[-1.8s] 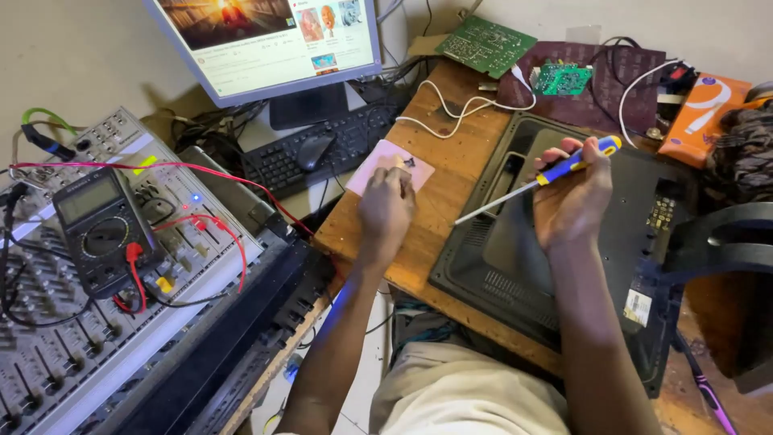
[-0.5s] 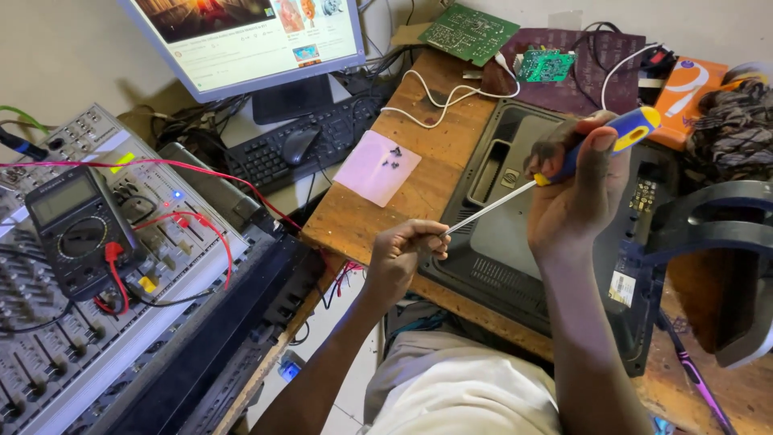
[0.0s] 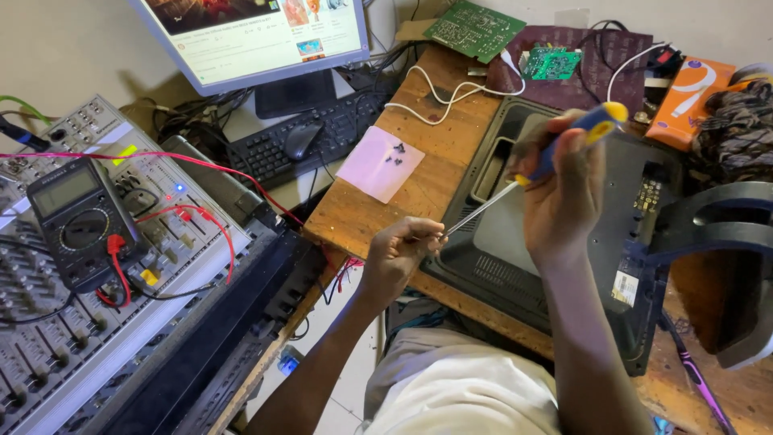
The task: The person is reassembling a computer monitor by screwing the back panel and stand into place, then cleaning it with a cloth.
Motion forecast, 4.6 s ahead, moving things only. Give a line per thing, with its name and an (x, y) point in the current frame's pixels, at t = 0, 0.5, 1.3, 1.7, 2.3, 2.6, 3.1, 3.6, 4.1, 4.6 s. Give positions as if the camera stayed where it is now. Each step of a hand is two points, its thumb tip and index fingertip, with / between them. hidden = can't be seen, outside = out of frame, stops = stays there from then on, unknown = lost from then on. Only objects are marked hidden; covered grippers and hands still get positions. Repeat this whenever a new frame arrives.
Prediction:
blue and yellow screwdriver: (534, 174) (464, 191) (451, 199) (468, 200) (461, 199) (446, 213) (461, 203) (466, 206) (471, 206) (465, 215)
left hand: (439, 241)/(443, 227) (425, 262)/(436, 250) (434, 251)/(447, 249) (447, 261)/(428, 250) (440, 255)/(435, 252) (435, 254)/(443, 258) (444, 260)/(431, 251) (442, 261)/(433, 253) (438, 264)/(444, 249) (436, 259)/(437, 256)
right hand: (587, 133)/(558, 123) (456, 195)/(447, 178) (458, 202)/(441, 157) (430, 210)/(435, 173) (429, 226)/(459, 162) (460, 216)/(430, 177) (437, 217)/(423, 181) (416, 219)/(499, 195) (437, 205)/(483, 193) (439, 236)/(453, 208)

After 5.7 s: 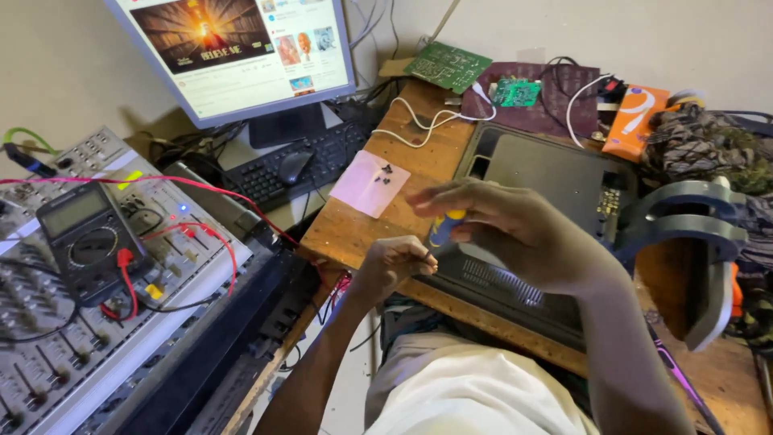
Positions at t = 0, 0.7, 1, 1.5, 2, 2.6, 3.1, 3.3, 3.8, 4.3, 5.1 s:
blue and yellow screwdriver: (442, 230) (462, 221) (460, 225) (479, 213) (686, 234) (675, 237) (751, 299) (766, 312) outside outside outside
small black screw: hidden hidden hidden hidden (519, 247) (533, 266) hidden hidden hidden hidden hidden
left hand: (432, 269)/(431, 264) (376, 187)/(389, 172) (380, 184)/(385, 178) (396, 183)/(399, 178) (508, 259)/(513, 252) (522, 271)/(532, 265) (634, 349)/(628, 348) (631, 347)/(636, 351) (643, 347)/(646, 343) (640, 347)/(641, 344) (654, 361)/(666, 343)
right hand: (453, 237)/(421, 212) (434, 223)/(443, 212) (460, 233)/(449, 213) (462, 199)/(473, 173) (744, 189)/outside (692, 200)/(752, 196) (700, 287)/(728, 258) (718, 299)/(746, 274) (730, 297)/(770, 272) (734, 310)/(772, 288) (710, 283)/(768, 306)

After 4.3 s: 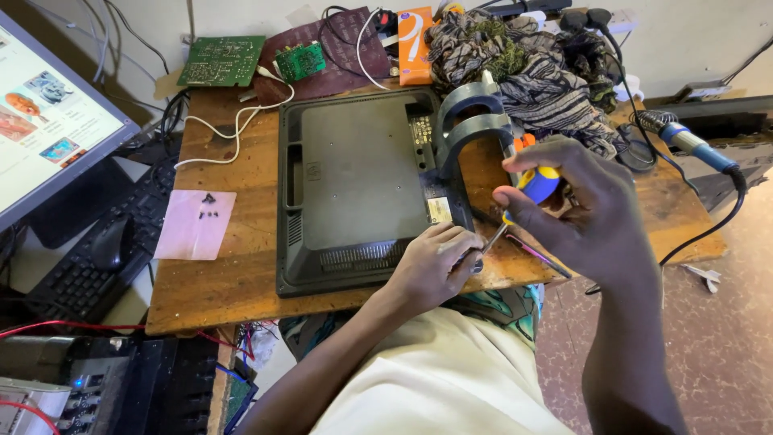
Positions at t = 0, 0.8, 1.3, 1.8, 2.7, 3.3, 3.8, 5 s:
blue and yellow screwdriver: (527, 197) (524, 193) (522, 204) (509, 207) (532, 210) (519, 216) (516, 213) (539, 213)
left hand: (479, 253)/(480, 249) (491, 260)/(496, 237) (461, 255)/(494, 254) (479, 250)/(493, 258) (497, 259)/(506, 253) (493, 254)/(490, 256) (493, 256)/(474, 247) (494, 256)/(482, 258)
right hand: (500, 201)/(511, 169) (471, 189)/(514, 187) (487, 217)/(515, 192) (531, 193)/(504, 173) (499, 190)/(552, 181) (526, 212)/(505, 186) (532, 218)/(497, 183) (522, 219)/(527, 193)

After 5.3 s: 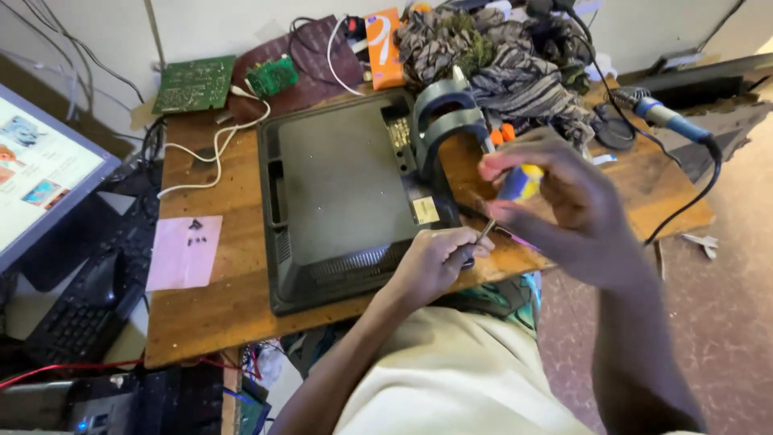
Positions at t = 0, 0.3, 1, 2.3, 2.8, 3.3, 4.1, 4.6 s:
blue and yellow screwdriver: (508, 197) (513, 199) (524, 194) (505, 199) (519, 196) (456, 166) (302, 118) (295, 116)
small black screw: hidden hidden hidden hidden hidden hidden (251, 222) (270, 210)
left hand: (477, 245)/(484, 252) (474, 246)/(479, 249) (477, 245)/(480, 241) (473, 246)/(485, 247) (466, 241)/(478, 228) (187, 241)/(189, 229) (234, 235)/(239, 223) (263, 225)/(267, 215)
right hand: (494, 211)/(493, 169) (502, 215)/(514, 168) (502, 195)/(529, 171) (516, 214)/(519, 148) (505, 186)/(521, 167) (445, 137)/(453, 122) (298, 76)/(334, 22) (293, 77)/(327, 32)

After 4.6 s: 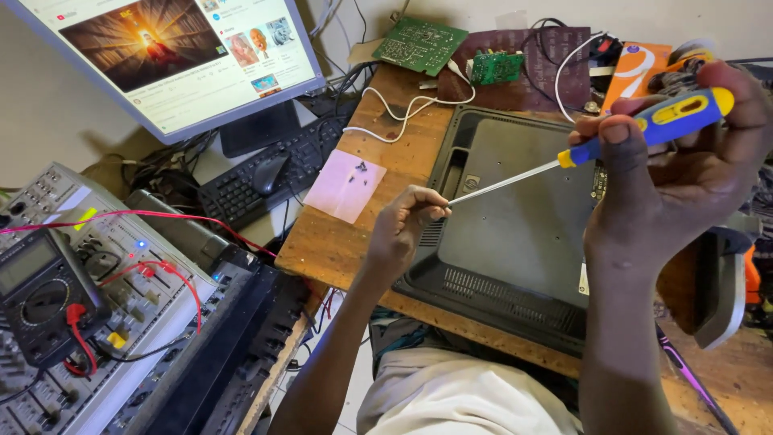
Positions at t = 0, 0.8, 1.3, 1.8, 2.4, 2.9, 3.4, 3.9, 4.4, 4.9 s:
blue and yellow screwdriver: (586, 151) (575, 155) (555, 66) (632, 51) (743, 26) (733, 25) (750, 20) outside outside (772, 8)
small black screw: (449, 203) (455, 210) (475, 165) (529, 148) (636, 130) (647, 120) hidden hidden hidden hidden
left hand: (436, 212)/(444, 206) (447, 217)/(450, 210) (474, 173)/(474, 167) (365, 181)/(364, 172) (452, 110)/(461, 103) (466, 103)/(471, 98) (472, 104)/(474, 98) (470, 102)/(470, 99) (467, 105)/(469, 102) (483, 86)/(484, 78)
right hand: (619, 114)/(705, 85) (586, 118)/(675, 86) (560, 15)/outside outside outside outside outside outside (761, 8)/outside (722, 17)/outside

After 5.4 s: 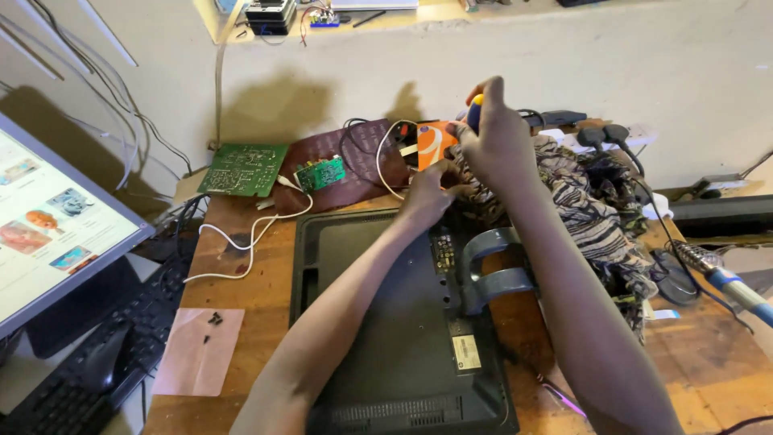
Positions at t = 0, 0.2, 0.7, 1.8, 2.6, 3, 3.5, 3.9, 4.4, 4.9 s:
blue and yellow screwdriver: (473, 121) (464, 116) (471, 125) (471, 130) (471, 132) (469, 135) (469, 134) (464, 133) (465, 131) (466, 124)
left hand: (475, 186)/(462, 178) (462, 184)/(456, 178) (476, 184)/(460, 180) (454, 185)/(472, 172) (468, 187)/(472, 167) (459, 183)/(463, 178) (464, 182)/(471, 175) (461, 181)/(470, 175) (459, 181)/(471, 174) (466, 182)/(470, 176)
right hand: (458, 130)/(474, 107) (458, 123)/(464, 92) (442, 125)/(466, 117) (463, 113)/(457, 94) (472, 109)/(477, 100) (461, 118)/(461, 91) (446, 111)/(468, 102) (463, 116)/(456, 90) (468, 116)/(453, 90) (443, 118)/(472, 97)

